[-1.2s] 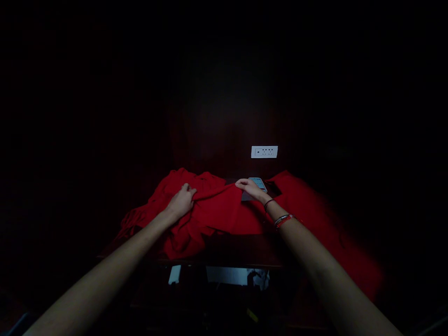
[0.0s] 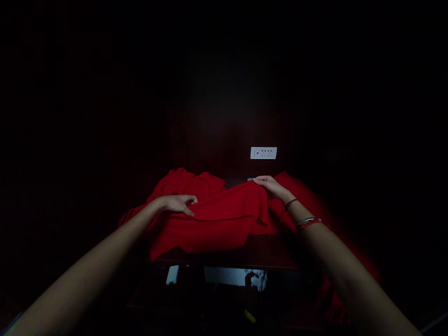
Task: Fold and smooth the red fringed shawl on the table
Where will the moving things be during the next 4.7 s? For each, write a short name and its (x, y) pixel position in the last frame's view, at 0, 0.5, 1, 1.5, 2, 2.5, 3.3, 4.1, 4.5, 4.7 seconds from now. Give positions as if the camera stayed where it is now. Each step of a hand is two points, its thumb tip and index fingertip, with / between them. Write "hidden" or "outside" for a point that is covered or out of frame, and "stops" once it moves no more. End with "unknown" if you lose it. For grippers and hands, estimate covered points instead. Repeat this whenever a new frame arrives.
red fringed shawl: (218, 217) (213, 200) (207, 196) (207, 208) (216, 211) (221, 215) (216, 216) (218, 214) (221, 217) (222, 216)
left hand: (193, 215)/(197, 210) (172, 168)/(174, 162) (140, 145)/(140, 136) (137, 165)/(140, 164) (224, 221)/(230, 215) (216, 205)/(216, 205) (180, 194)/(170, 190) (199, 193)/(199, 185) (222, 217)/(221, 205) (228, 203)/(227, 193)
right hand: (253, 180)/(254, 185) (262, 184)/(263, 190) (269, 192)/(270, 198) (267, 199)/(265, 199) (269, 226)/(268, 223) (267, 222)/(264, 224) (261, 204)/(257, 200) (250, 202)/(248, 194) (241, 206)/(239, 204) (245, 199)/(245, 201)

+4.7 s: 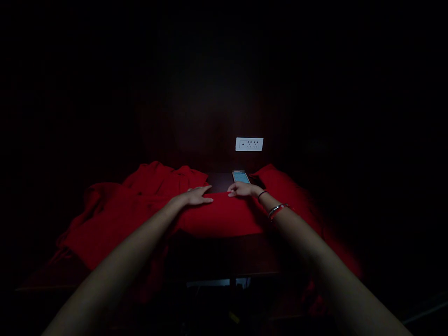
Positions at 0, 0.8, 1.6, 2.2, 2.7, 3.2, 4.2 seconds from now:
red fringed shawl: (203, 217) (222, 210) (216, 211) (203, 214) (198, 192) (207, 214) (217, 206)
left hand: (210, 202)/(209, 190) (250, 187)/(248, 185) (202, 222)/(213, 217) (174, 235)/(197, 213) (122, 163)/(123, 159) (220, 231)/(217, 206) (223, 217)/(226, 219)
right hand: (229, 196)/(229, 198) (296, 184)/(294, 180) (263, 225)/(256, 219) (246, 202)/(242, 202) (259, 193)/(257, 194) (255, 205)/(251, 204) (255, 211)/(251, 207)

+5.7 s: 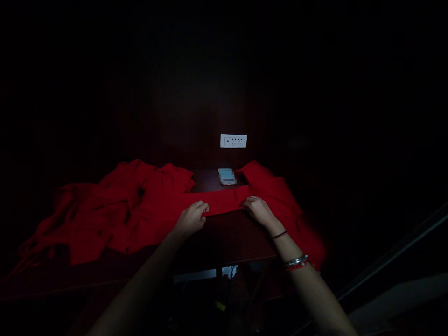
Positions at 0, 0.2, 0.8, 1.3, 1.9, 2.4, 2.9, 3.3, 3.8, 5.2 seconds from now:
red fringed shawl: (203, 202) (203, 203) (196, 209) (188, 211) (191, 214) (197, 206) (196, 210) (199, 211) (198, 210) (202, 210)
left hand: (202, 216)/(206, 214) (204, 219)/(208, 216) (172, 212)/(182, 206) (90, 178)/(94, 172) (144, 227)/(147, 223) (204, 224)/(210, 223) (202, 228)/(210, 230) (202, 214)/(199, 204) (181, 216)/(184, 205) (208, 210)/(204, 199)
right hand: (243, 209)/(242, 210) (237, 216)/(231, 211) (233, 214)/(231, 215) (235, 213)/(233, 214) (234, 215)/(229, 212) (233, 214)/(233, 215) (234, 219)/(232, 219) (213, 213)/(214, 202) (236, 206)/(238, 196) (225, 208)/(223, 198)

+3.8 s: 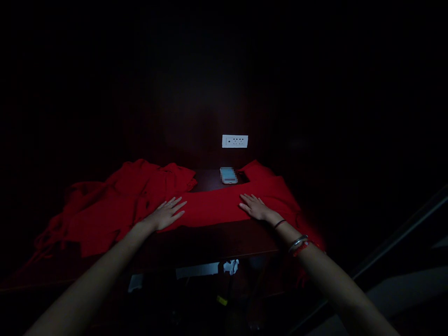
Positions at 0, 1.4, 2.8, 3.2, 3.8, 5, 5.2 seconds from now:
left hand: (185, 213)/(188, 203) (211, 208)/(206, 197) (252, 209)/(254, 202) (250, 208)/(243, 196) (215, 208)/(214, 199) (189, 225)/(190, 222) (180, 227)/(183, 228)
right hand: (239, 204)/(240, 194) (227, 206)/(226, 196) (287, 190)/(289, 182) (298, 203)/(293, 197) (251, 199)/(252, 187) (225, 222)/(222, 222) (218, 222)/(219, 223)

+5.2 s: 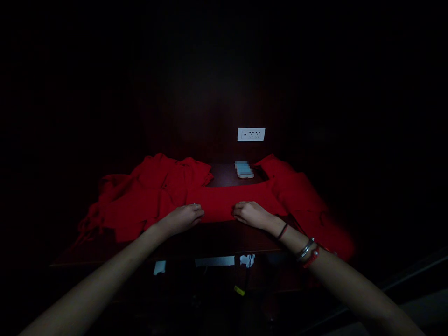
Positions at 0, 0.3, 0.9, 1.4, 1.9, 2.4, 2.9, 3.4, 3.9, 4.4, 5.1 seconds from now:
left hand: (198, 219)/(201, 220) (190, 217)/(207, 216) (202, 206)/(202, 208) (197, 225)/(199, 226) (193, 221)/(193, 224) (191, 222)/(191, 226) (214, 193)/(213, 188) (204, 188)/(207, 187) (207, 188)/(209, 189) (209, 191)/(210, 191) (212, 188)/(213, 189)
right hand: (236, 216)/(236, 217) (235, 219)/(236, 218) (227, 216)/(227, 214) (232, 224)/(232, 225) (242, 221)/(239, 221) (246, 226)/(242, 225) (247, 224)/(243, 225) (235, 194)/(232, 191) (228, 190)/(228, 191) (228, 192)/(229, 188) (227, 188)/(227, 187)

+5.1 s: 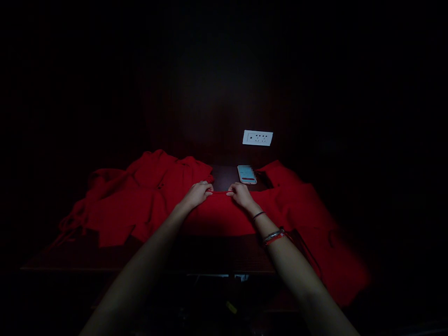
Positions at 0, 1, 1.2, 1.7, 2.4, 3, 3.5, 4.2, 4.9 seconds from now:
left hand: (212, 192)/(213, 193) (210, 230)/(211, 230) (210, 231)/(211, 229) (204, 229)/(207, 227) (202, 233)/(204, 231) (217, 223)/(215, 207) unknown
right hand: (227, 193)/(228, 192) (233, 230)/(234, 231) (233, 228)/(233, 229) (234, 237)/(234, 238) (236, 241)/(235, 242) (230, 206)/(230, 200) (229, 206)/(231, 194) (240, 226)/(237, 230) (238, 232)/(236, 232)

